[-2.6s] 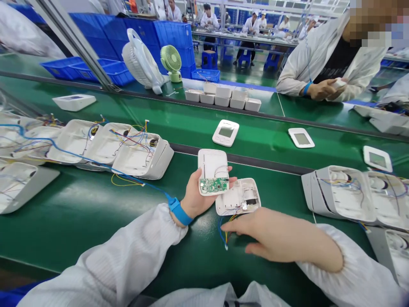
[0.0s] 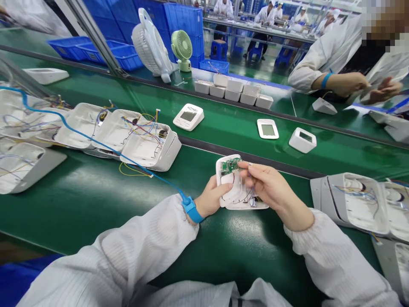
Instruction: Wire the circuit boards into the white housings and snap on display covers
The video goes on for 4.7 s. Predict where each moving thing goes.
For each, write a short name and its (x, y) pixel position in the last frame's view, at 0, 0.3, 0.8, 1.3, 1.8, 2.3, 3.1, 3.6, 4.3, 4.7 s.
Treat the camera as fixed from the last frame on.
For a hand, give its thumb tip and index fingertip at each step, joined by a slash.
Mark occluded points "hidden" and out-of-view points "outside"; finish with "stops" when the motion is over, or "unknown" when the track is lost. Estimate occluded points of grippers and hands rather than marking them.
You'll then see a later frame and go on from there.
white display cover with circuit board: (229, 177) (224, 176) (227, 178) (230, 179) (227, 179) (226, 179) (229, 183) (228, 183) (230, 185) (231, 186)
white display cover with circuit board: (268, 129) (268, 129) (253, 124) (236, 123) (209, 156) stops
left hand: (234, 184)/(238, 174) (229, 185)/(236, 170) (232, 188)/(238, 172) (235, 190)/(240, 172) (233, 191)/(238, 172) (231, 187)/(237, 172) (234, 195)/(238, 178) (232, 192)/(239, 176) (235, 194)/(243, 181) (236, 195)/(240, 179)
right hand: (248, 166)/(239, 166) (244, 173)/(239, 163) (254, 132)/(265, 128) (239, 131)/(247, 130) (222, 150)/(222, 143) (273, 239)/(249, 207) (251, 186)/(244, 184) (245, 188)/(238, 181) (253, 180)/(252, 184) (247, 184)/(247, 188)

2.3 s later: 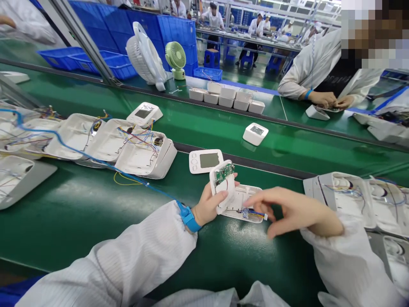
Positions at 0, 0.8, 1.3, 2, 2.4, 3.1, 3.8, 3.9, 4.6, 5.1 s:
white display cover with circuit board: (222, 183) (225, 187) (224, 187) (226, 189) (227, 190) (228, 192) (229, 190) (228, 190) (234, 190) (232, 190)
left hand: (227, 191)/(233, 176) (231, 199)/(234, 182) (228, 196)/(234, 179) (231, 198)/(238, 184) (232, 199)/(235, 183) (233, 203)/(237, 187) (236, 199)/(239, 186) (236, 198)/(239, 186) (246, 200)/(252, 192) (241, 197)/(246, 188)
right hand: (268, 239)/(245, 210) (246, 189)/(239, 187) (241, 191)/(234, 184) (248, 182)/(247, 187) (242, 187)/(243, 191) (241, 188)/(242, 194) (241, 187)/(242, 191) (241, 188)/(240, 189) (245, 186)/(244, 190) (244, 186)/(244, 190)

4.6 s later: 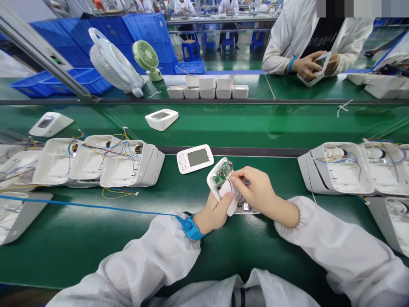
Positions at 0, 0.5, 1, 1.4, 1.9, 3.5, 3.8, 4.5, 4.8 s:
white display cover with circuit board: (222, 183) (220, 183) (221, 182) (222, 182) (221, 183) (221, 179) (235, 174) (217, 178) (213, 178)
left hand: (233, 191)/(241, 181) (229, 189)/(235, 178) (231, 188)/(238, 176) (230, 188)/(236, 176) (230, 189)/(236, 175) (197, 174)/(218, 168) (238, 203)/(227, 162) (225, 203)/(225, 170) (220, 203)/(224, 171)
right hand: (233, 177)/(232, 181) (233, 177)/(233, 180) (234, 176)/(233, 180) (234, 176)/(235, 180) (234, 176)/(234, 180) (233, 179)/(235, 179) (230, 188)/(233, 193) (238, 185)/(234, 184) (232, 184)/(234, 183)

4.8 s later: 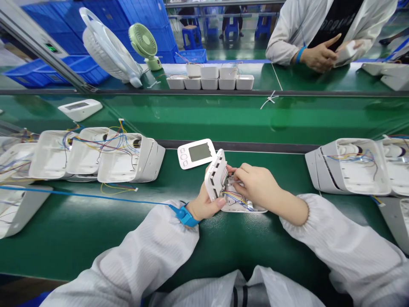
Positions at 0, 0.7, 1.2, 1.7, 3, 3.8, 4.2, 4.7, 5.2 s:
white display cover with circuit board: (216, 175) (217, 175) (218, 175) (224, 176) (223, 175) (233, 179) (244, 191) (247, 194) (248, 194)
white housing with wires: (243, 201) (243, 201) (243, 201) (243, 201) (243, 201) (243, 201) (243, 201) (251, 206) (252, 205)
left hand: (223, 202)/(228, 168) (223, 201)/(226, 166) (223, 199)/(228, 168) (229, 200)/(232, 168) (230, 197)/(230, 165) (242, 203)/(233, 163) (242, 209)/(246, 172) (249, 224)/(252, 179) (248, 223)/(249, 173)
right hand: (236, 181)/(237, 180) (232, 178)/(233, 180) (233, 179)/(233, 181) (236, 180)/(235, 185) (243, 203)/(243, 203) (242, 182)/(239, 186) (246, 183)/(242, 184) (239, 170)/(234, 168) (240, 168)/(237, 167)

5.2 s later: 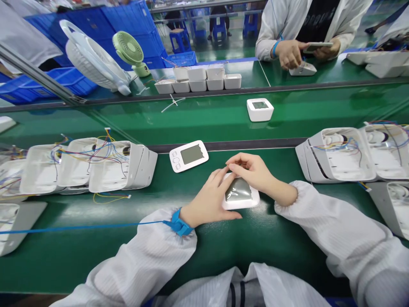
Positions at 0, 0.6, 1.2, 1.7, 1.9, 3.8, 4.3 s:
white display cover with circuit board: (240, 192) (226, 185) (226, 189) (221, 185) (221, 183) (236, 114) (236, 114)
white housing with wires: (242, 202) (223, 170) (228, 175) (223, 170) (221, 167) (236, 122) (236, 122)
white display cover with circuit board: (189, 155) (189, 155) (189, 155) (189, 155) (189, 155) (190, 155) (200, 160)
left hand: (242, 219)/(240, 171) (217, 177)/(219, 165) (224, 188)/(225, 172) (214, 177)/(220, 167) (212, 176)/(219, 166) (202, 168)/(187, 147) (198, 166)/(205, 154)
right hand: (229, 166)/(227, 166) (229, 168)/(228, 152) (232, 170)/(231, 162) (232, 165)/(230, 153) (228, 169)/(228, 159) unknown

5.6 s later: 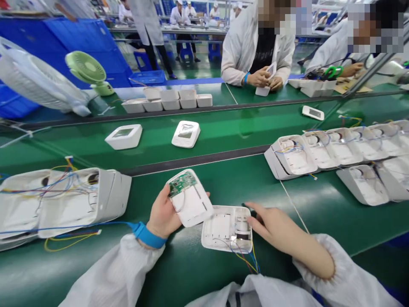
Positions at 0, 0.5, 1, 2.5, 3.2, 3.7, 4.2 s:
white display cover with circuit board: (189, 197) (188, 198) (199, 196) (198, 200) stops
white housing with wires: (227, 229) (226, 215) stops
left hand: (170, 180)/(196, 183) (173, 181)/(209, 186) (199, 197)/(210, 186) (204, 209)/(206, 191) (203, 208)/(205, 191) (206, 208)/(207, 191) (207, 207)/(210, 191)
right hand: (250, 216)/(246, 204) (265, 274)/(245, 219) (213, 198)/(214, 200) (209, 191)/(214, 194) (207, 191)/(210, 195) (210, 190)/(211, 193) (210, 189)/(210, 194)

